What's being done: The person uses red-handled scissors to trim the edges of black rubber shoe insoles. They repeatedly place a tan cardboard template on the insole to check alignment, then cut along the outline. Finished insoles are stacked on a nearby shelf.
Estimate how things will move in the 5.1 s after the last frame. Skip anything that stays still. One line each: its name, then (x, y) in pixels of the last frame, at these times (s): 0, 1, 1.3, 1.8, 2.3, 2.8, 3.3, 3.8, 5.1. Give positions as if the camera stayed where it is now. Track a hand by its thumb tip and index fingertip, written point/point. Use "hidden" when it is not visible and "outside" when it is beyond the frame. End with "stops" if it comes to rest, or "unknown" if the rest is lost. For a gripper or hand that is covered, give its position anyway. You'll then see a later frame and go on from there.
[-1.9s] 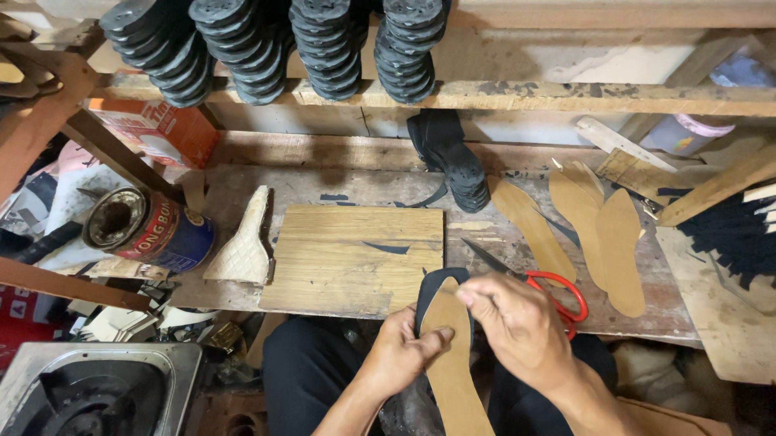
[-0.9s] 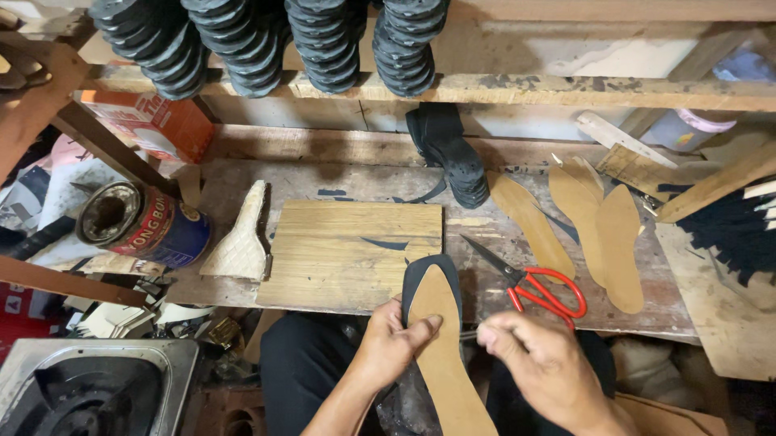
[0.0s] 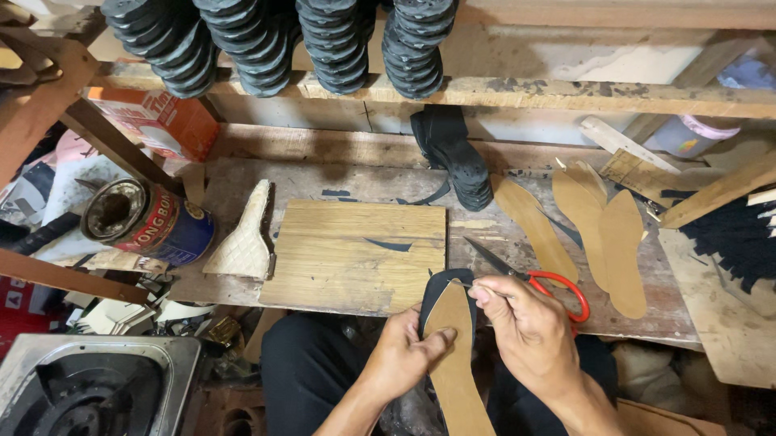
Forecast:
black rubber insole: (434, 287) (397, 255) (429, 324) (408, 303) (386, 244) (379, 256) (374, 254) (375, 254) (382, 251)
tan cardboard insole template: (452, 369) (438, 320) (462, 297) (564, 239) (429, 291) (430, 312) (435, 318) (437, 318) (443, 315)
thin silver marking pen: (464, 286) (471, 331) (494, 313) (594, 249) (450, 295) (468, 321) (496, 337) stops
left hand: (454, 333)/(459, 322) (425, 287)/(429, 283) (410, 275)/(423, 275) (389, 261)/(401, 261) (393, 259)/(411, 262) (406, 275)/(408, 268) (405, 273)/(406, 265) (407, 273)/(404, 262) (412, 270)/(410, 255)
right hand: (482, 294)/(480, 282) (457, 375)/(464, 327) (476, 357)/(484, 307) (561, 278)/(579, 243) (440, 353)/(447, 310) (451, 373)/(465, 326) (484, 372)/(485, 340) (486, 373)/(486, 342) (490, 374)/(490, 339)

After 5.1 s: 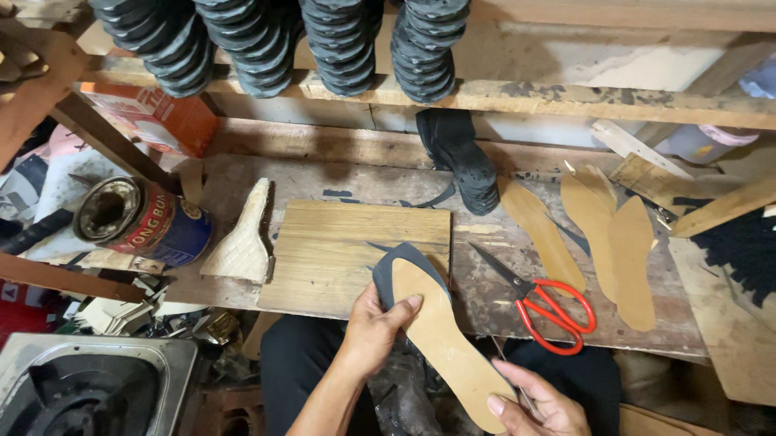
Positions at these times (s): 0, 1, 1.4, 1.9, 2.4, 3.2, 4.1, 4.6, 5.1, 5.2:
black rubber insole: (386, 276) (393, 282) (393, 283) (392, 281) (414, 290) (415, 306) (431, 319) (429, 317) (401, 292) (397, 291)
tan cardboard insole template: (449, 344) (457, 353) (454, 353) (452, 353) (457, 363) (448, 377) (456, 391) (454, 387) (443, 359) (442, 351)
thin silver marking pen: (508, 366) (513, 372) (508, 372) (505, 372) (543, 386) (471, 331) (469, 321) (471, 324) (468, 351) (465, 351)
left hand: (417, 298)/(415, 280) (425, 306)/(423, 283) (422, 304)/(424, 287) (423, 305)/(423, 287) (439, 319)/(441, 296) (441, 336)/(446, 311) (454, 354)/(462, 329) (452, 352)/(458, 328) (427, 315)/(431, 298) (427, 313)/(427, 297)
right hand: (496, 406)/(496, 367) (503, 417)/(502, 379) (501, 419)/(500, 385) (496, 415)/(498, 383) (529, 385)/(521, 356) (491, 356)/(485, 337) (494, 347)/(488, 330) (491, 349)/(489, 332) (477, 404)/(471, 366) (462, 414)/(465, 368)

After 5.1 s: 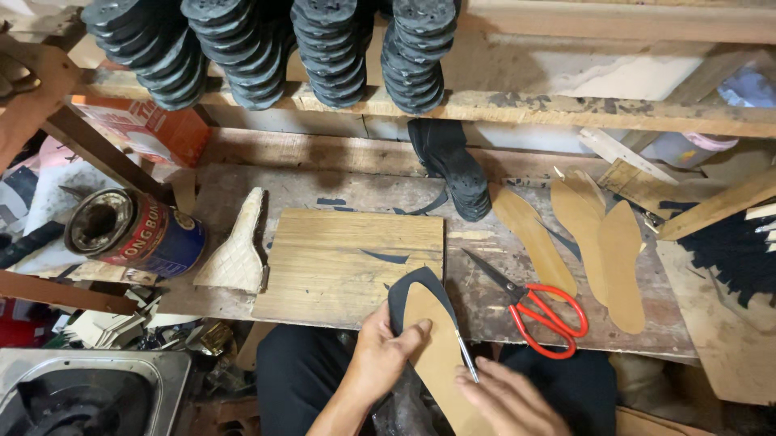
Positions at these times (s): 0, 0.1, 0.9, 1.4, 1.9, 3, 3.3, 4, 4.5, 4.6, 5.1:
black rubber insole: (399, 300) (395, 299) (409, 360) (410, 341) (407, 329) (443, 355) (447, 357) stops
tan cardboard insole template: (443, 367) (442, 359) (576, 248) (591, 276) stops
thin silver marking pen: (467, 357) (464, 357) (602, 267) (459, 284) (472, 278) stops
red-handled scissors: (523, 298) (523, 298) (523, 298) (523, 298) (516, 291) (489, 390) (491, 395) (496, 402) (497, 404) (497, 405) (490, 400)
left hand: (426, 323)/(429, 306) (425, 321)/(425, 305) (386, 313)/(393, 300) (390, 297)/(395, 286) (387, 289)/(392, 278) (431, 315)/(432, 295) (434, 318)/(434, 296) (435, 318)/(435, 297) (434, 316)/(433, 294) (434, 316)/(433, 295) (442, 321)/(442, 302)
right hand: (478, 411)/(471, 373) (462, 421)/(464, 375) (574, 307)/(589, 271) (462, 314)/(465, 276) (553, 337)/(538, 292) (492, 372)/(470, 367) (492, 376)/(473, 372) (499, 384)/(483, 381) (501, 389)/(488, 387) stops

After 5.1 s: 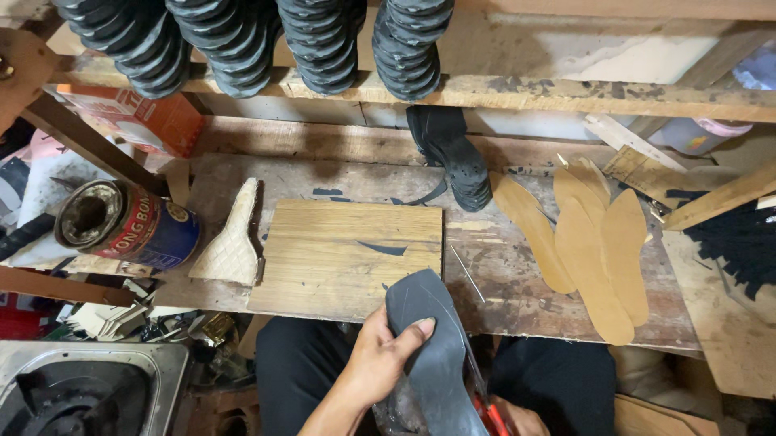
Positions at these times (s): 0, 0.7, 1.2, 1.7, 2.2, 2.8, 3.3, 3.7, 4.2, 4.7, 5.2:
black rubber insole: (436, 362) (440, 365) (439, 367) (435, 363) (430, 361) (433, 365) (431, 381) (428, 398) (422, 399) (415, 376) (409, 368)
red-handled scissors: (484, 397) (487, 399) (489, 401) (486, 396) (481, 395) (481, 388) (485, 403) (480, 410) (483, 411) (470, 380) (474, 371)
left hand: (430, 324)/(431, 303) (433, 326)/(433, 306) (433, 328)/(434, 306) (429, 324)/(431, 302) (427, 326)/(429, 299) (432, 328)/(434, 306) (429, 342)/(432, 316) (430, 357)/(433, 329) (425, 345)/(428, 322) (428, 317)/(431, 295) (426, 311)/(433, 290)
right hand: (491, 389)/(481, 387) (491, 393)/(484, 392) (492, 395)/(485, 396) (488, 395)/(484, 395) (479, 394)/(478, 396) (477, 419)/(483, 415) outside outside outside (458, 416)/(474, 420) (467, 410)/(483, 414)

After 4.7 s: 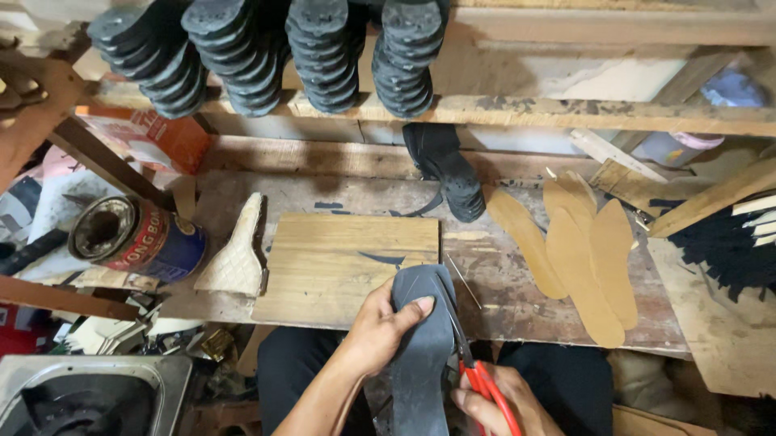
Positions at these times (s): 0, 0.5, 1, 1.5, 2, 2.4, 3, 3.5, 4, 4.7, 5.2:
black rubber insole: (420, 356) (414, 349) (417, 348) (421, 357) (418, 360) (415, 362) (393, 367) (388, 283) (370, 275) (369, 283) (372, 282)
red-handled scissors: (470, 362) (474, 356) (477, 354) (477, 351) (481, 349) (486, 346) (507, 364) (521, 337) (490, 336) (489, 343) (498, 357)
left hand: (430, 302)/(433, 283) (429, 297)/(434, 279) (437, 300)/(441, 280) (447, 312)/(456, 293) (450, 316)/(459, 300) (451, 322)/(460, 311) (441, 344)/(449, 334) (444, 309)/(458, 301) (431, 274)/(437, 266) (432, 292)/(440, 289) (431, 302)/(438, 298)
right hand: (460, 397)/(475, 402) (469, 394)/(484, 397) (470, 390)/(483, 393) (470, 385)/(480, 390) (475, 385)/(483, 391) (481, 388)/(486, 389) (520, 408)/(537, 403) (511, 380)/(531, 388) (483, 370)/(487, 375) (485, 384)/(489, 384) (496, 398)/(509, 395)

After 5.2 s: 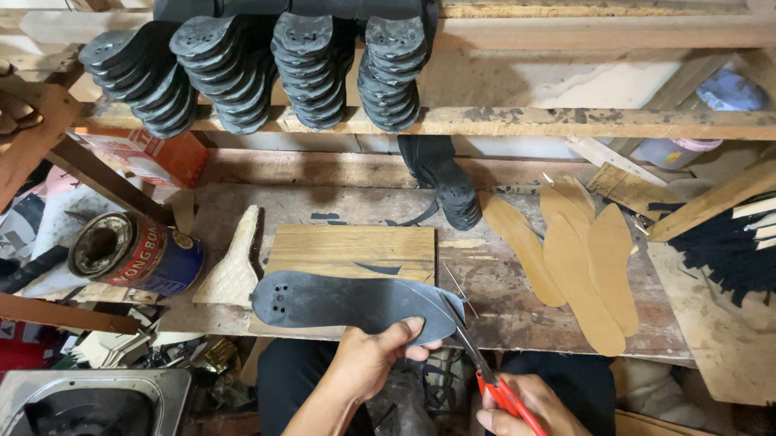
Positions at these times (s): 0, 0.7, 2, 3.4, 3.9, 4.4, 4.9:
black rubber insole: (354, 303) (368, 292) (390, 274) (404, 286) (415, 288) (417, 275) (419, 289)
red-handled scissors: (487, 375) (496, 382) (486, 375) (486, 371) (482, 348) stops
left hand: (415, 322)/(422, 317) (421, 320)/(430, 312) (425, 309)/(422, 289) (431, 322)/(428, 311) (441, 317)/(443, 298) (441, 305)/(443, 290) (442, 324)/(445, 310)
right hand: (485, 420)/(499, 416) (501, 417)/(515, 412) (482, 407)/(495, 409) (474, 406)/(492, 405) (474, 385)/(459, 361) (480, 379)/(494, 375) (477, 386)/(474, 371)

